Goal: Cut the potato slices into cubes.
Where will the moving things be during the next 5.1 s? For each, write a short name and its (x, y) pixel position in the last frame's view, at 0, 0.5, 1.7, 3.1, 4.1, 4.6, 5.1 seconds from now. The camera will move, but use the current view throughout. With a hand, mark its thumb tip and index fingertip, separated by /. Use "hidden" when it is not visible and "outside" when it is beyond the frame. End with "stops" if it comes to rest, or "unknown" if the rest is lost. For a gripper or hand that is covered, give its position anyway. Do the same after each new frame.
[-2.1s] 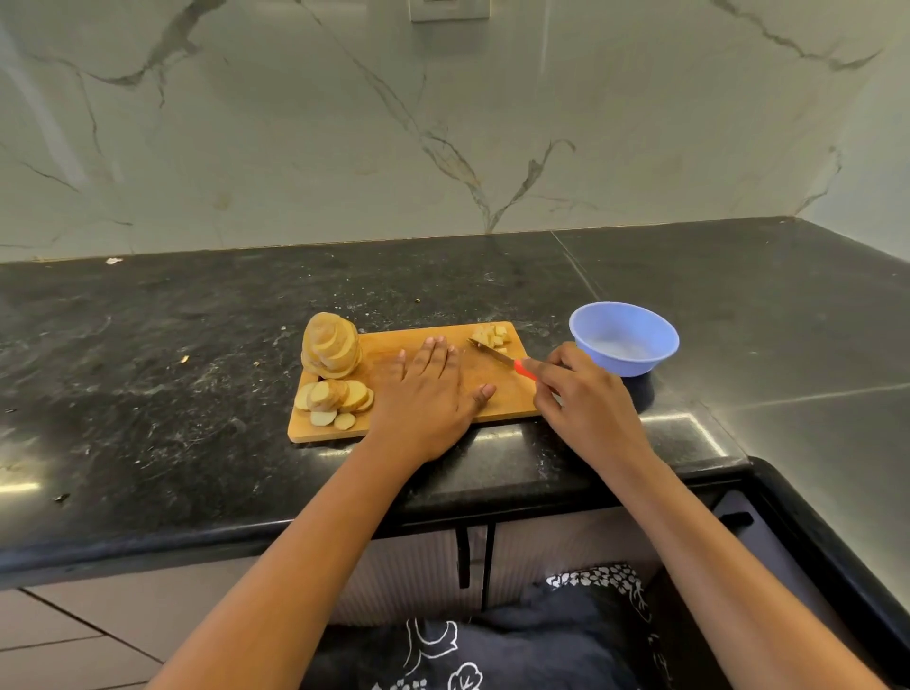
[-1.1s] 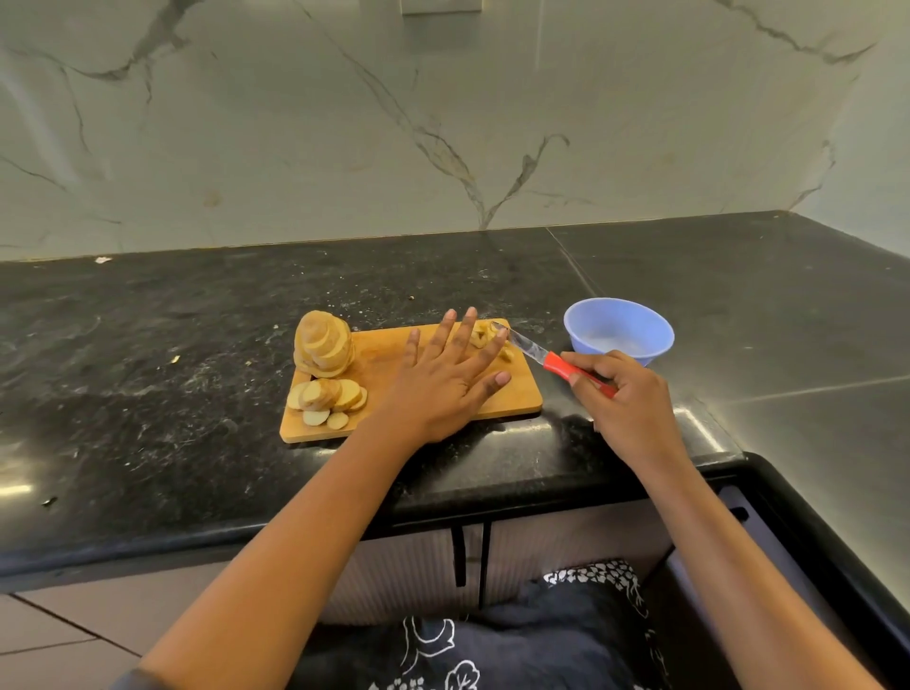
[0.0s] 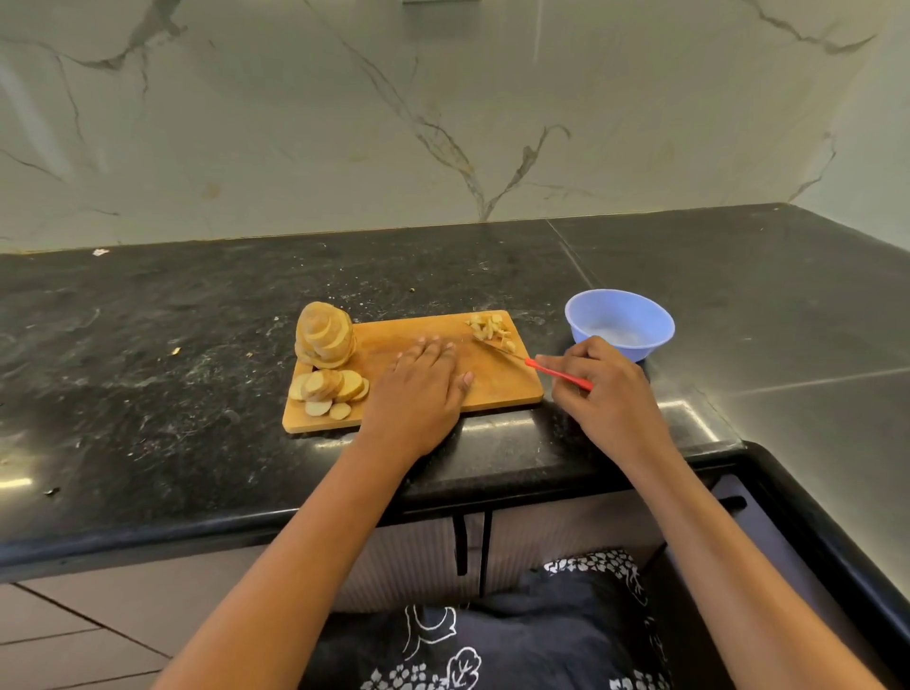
red-handled knife: (530, 363) (566, 374) (480, 344) (460, 344) (469, 366) (458, 367) (475, 392)
small potato slice: (340, 410) (340, 410) hidden hidden (436, 354) (430, 356) (447, 365)
left hand: (468, 369)/(452, 334) (487, 358)/(474, 326) (365, 382)/(361, 357) (337, 409)/(338, 404) (442, 372)/(438, 342) (436, 374)/(430, 358) (436, 375)/(430, 359)
right hand: (554, 377)/(535, 350) (600, 396)/(579, 367) (499, 363)/(489, 336) (478, 359)/(471, 332) (486, 394)/(471, 360) (476, 402)/(465, 372) (498, 429)/(483, 403)

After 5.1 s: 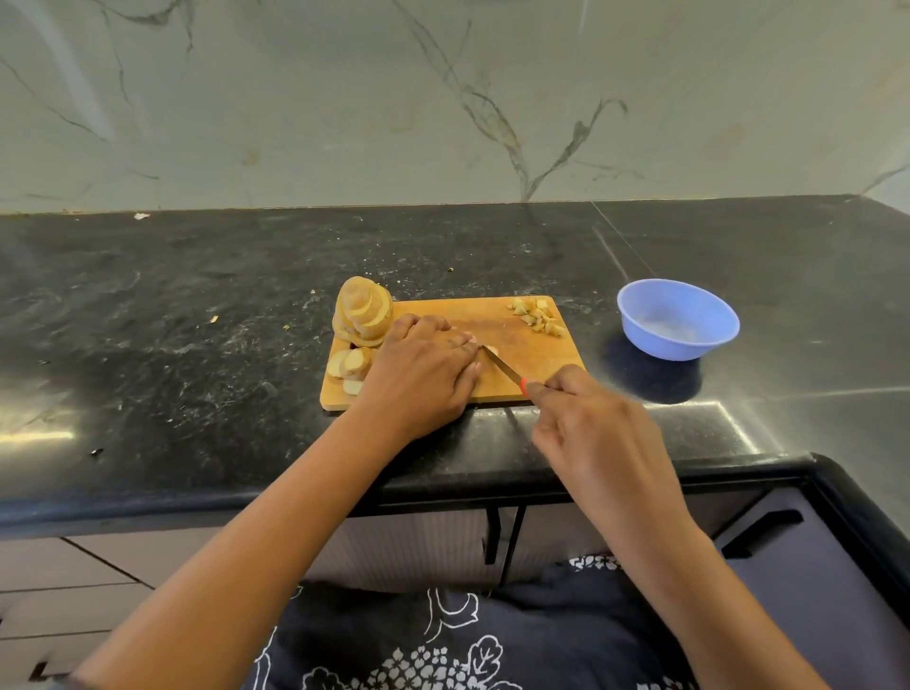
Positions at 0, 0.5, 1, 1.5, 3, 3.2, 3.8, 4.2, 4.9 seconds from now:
red-handled knife: (520, 381) (511, 360) (529, 376) (566, 376) (549, 364) (550, 361) (531, 359) (537, 366) (550, 361)
small potato slice: (488, 350) (484, 335) (482, 334) (482, 331) (499, 332) (501, 332) (496, 331) (499, 332) (504, 337)
left hand: (480, 361)/(471, 343) (484, 366)/(484, 350) (475, 333)/(481, 320) (487, 322)/(492, 303) (501, 323)/(503, 311) (501, 321)/(500, 314) (499, 320)/(496, 317) (499, 322)/(492, 315) (506, 336)/(506, 334)
right hand: (543, 421)/(529, 393) (534, 396)/(517, 362) (559, 421)/(534, 386) (596, 404)/(575, 371) (563, 394)/(553, 357) (565, 391)/(556, 353) (540, 397)/(533, 362) (555, 417)/(544, 376) (572, 391)/(557, 359)

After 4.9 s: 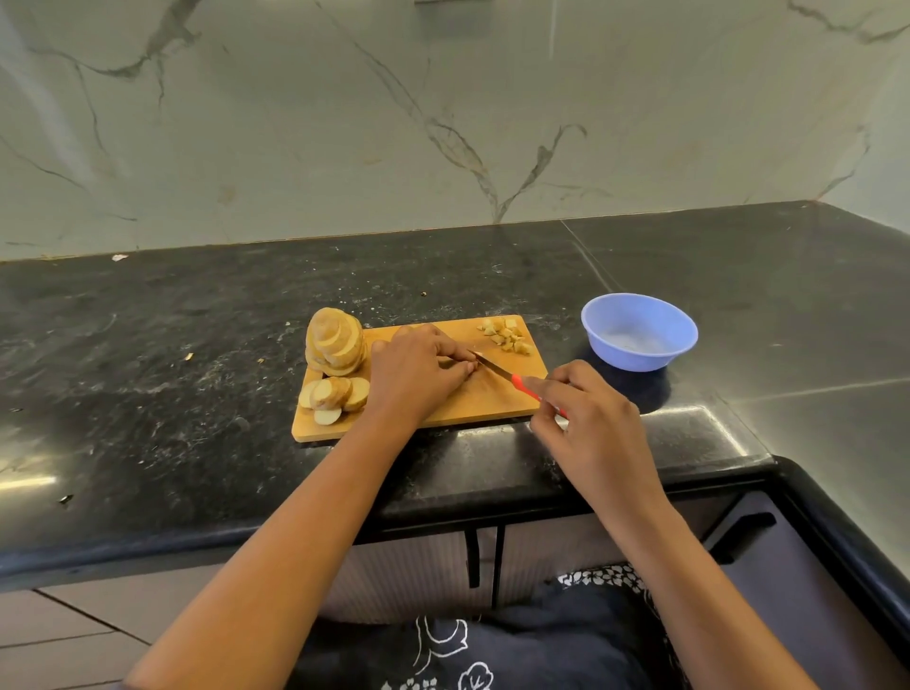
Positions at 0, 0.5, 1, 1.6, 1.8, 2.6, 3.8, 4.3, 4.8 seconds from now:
red-handled knife: (516, 380) (552, 372) (557, 369) (578, 379) (564, 389) (553, 386) (461, 326) stops
small potato slice: (473, 359) (507, 346) (500, 344) hidden hidden hidden hidden hidden hidden
left hand: (475, 357)/(475, 355) (504, 347)/(505, 343) (493, 342)/(495, 334) (483, 340)/(509, 324) (485, 338)/(502, 320) (470, 356)/(479, 340) (338, 398)/(317, 372) (334, 389)/(322, 373) (325, 394)/(318, 373)
right hand: (539, 408)/(523, 378) (582, 401)/(562, 369) (602, 396)/(572, 364) (626, 415)/(595, 379) (607, 416)/(579, 382) (586, 410)/(570, 379) (485, 342)/(479, 321) stops

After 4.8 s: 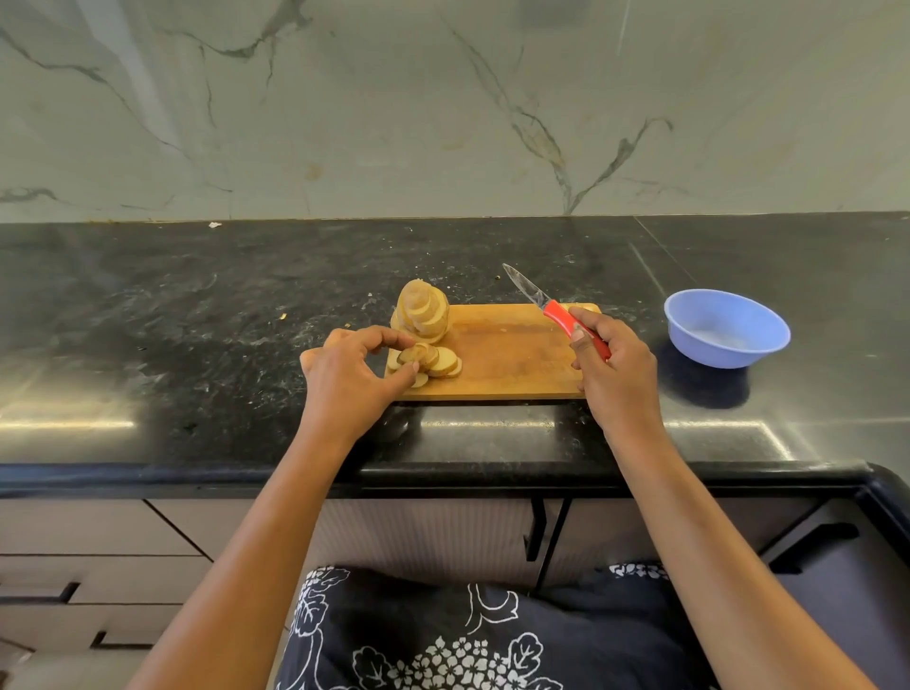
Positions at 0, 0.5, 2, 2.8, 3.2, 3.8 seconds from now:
red-handled knife: (550, 307) (558, 305) (572, 355) (587, 355) (569, 359) (578, 384)
potato slice with brown skin: (412, 353) (409, 321) (529, 340) stops
left hand: (417, 358)/(412, 338) (407, 323)/(407, 314) (533, 358)/(537, 334) stops
right hand: (576, 323)/(573, 303) (582, 323)/(578, 303) (593, 375)/(568, 340) (611, 388)/(588, 353) (588, 390)/(567, 355) (593, 406)/(570, 362)

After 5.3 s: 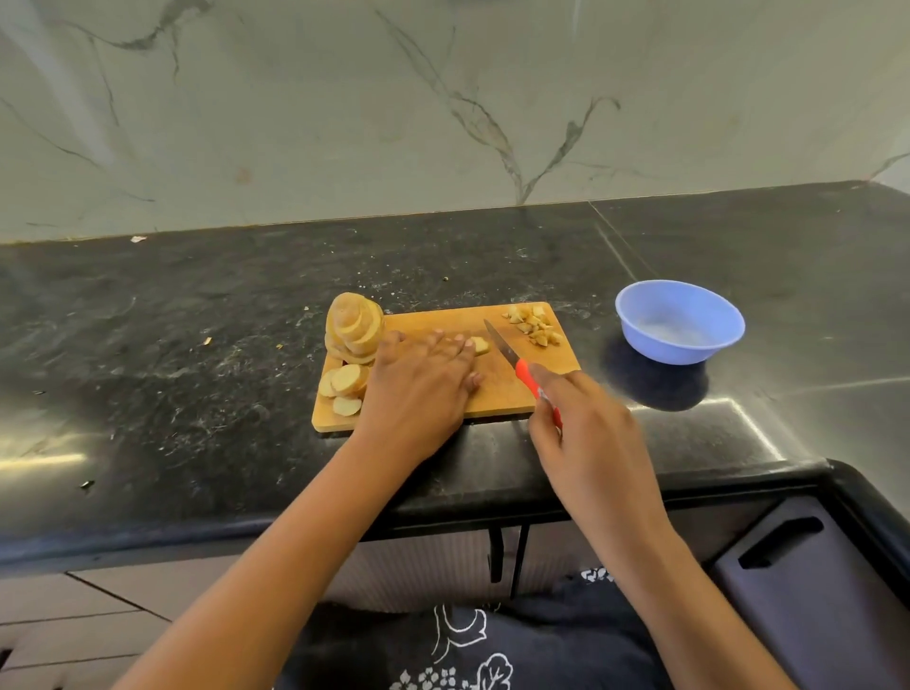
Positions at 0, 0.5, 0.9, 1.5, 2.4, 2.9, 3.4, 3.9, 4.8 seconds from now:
red-handled knife: (520, 367) (500, 369) (508, 377) (544, 362) (536, 361) (568, 369) (567, 366) (502, 360) (483, 355)
potato slice with brown skin: (478, 344) (472, 342) (479, 343) (497, 337) hidden hidden hidden hidden hidden
left hand: (476, 364)/(472, 327) (476, 365)/(477, 328) (478, 366)/(476, 329) (493, 360)/(485, 324) (488, 362)/(481, 325) (511, 346)/(495, 311) (509, 352)/(500, 315) (385, 410)/(372, 378) (359, 384)/(348, 353)
right hand: (536, 408)/(523, 365) (509, 394)/(496, 347) (519, 436)/(513, 382) (559, 415)/(551, 363) (560, 407)/(546, 359) (591, 413)/(576, 365) (590, 400)/(573, 361) (529, 390)/(507, 353) (501, 378)/(491, 341)

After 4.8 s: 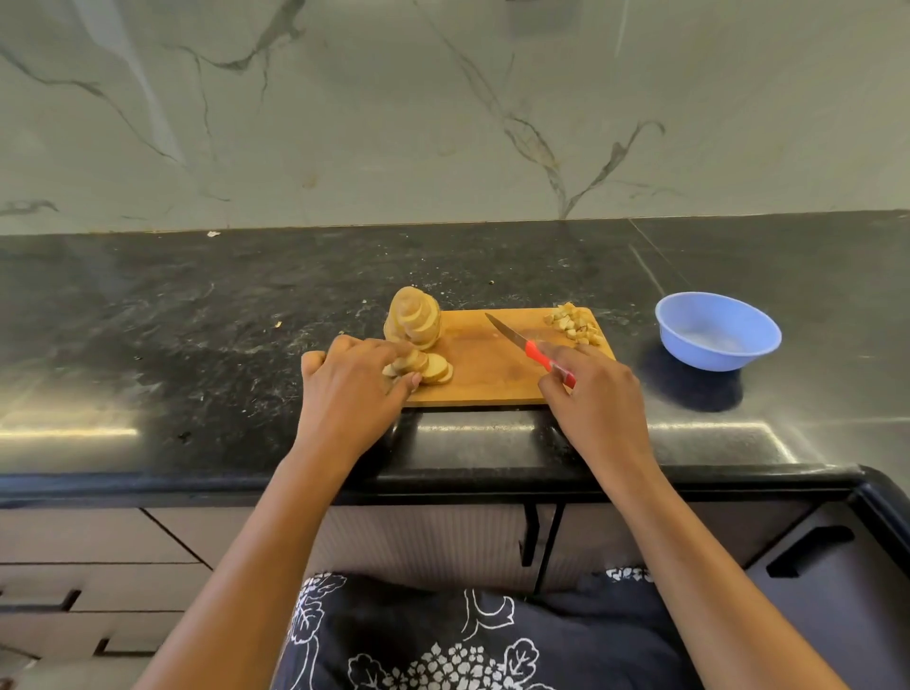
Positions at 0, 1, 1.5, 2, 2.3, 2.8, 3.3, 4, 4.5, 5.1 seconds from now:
red-handled knife: (530, 349) (534, 350) (549, 341) (575, 341) (582, 343) (562, 355) (552, 356) (545, 352) (567, 388) (544, 357)
thick round potato slice: (411, 361) (409, 362) (466, 358) (518, 355) (517, 345) stops
left hand: (419, 366)/(410, 339) (414, 371)/(414, 344) (452, 348)/(458, 320) (522, 360)/(522, 347) (516, 344)/(512, 342) (518, 367)/(521, 333) stops
right hand: (547, 370)/(538, 336) (551, 373)/(541, 341) (566, 362)/(556, 326) (593, 357)/(587, 330) (592, 361)/(588, 324) (579, 375)/(561, 336) (565, 364)/(547, 321) (557, 349)/(538, 312) (579, 387)/(555, 343) (556, 355)/(536, 318)

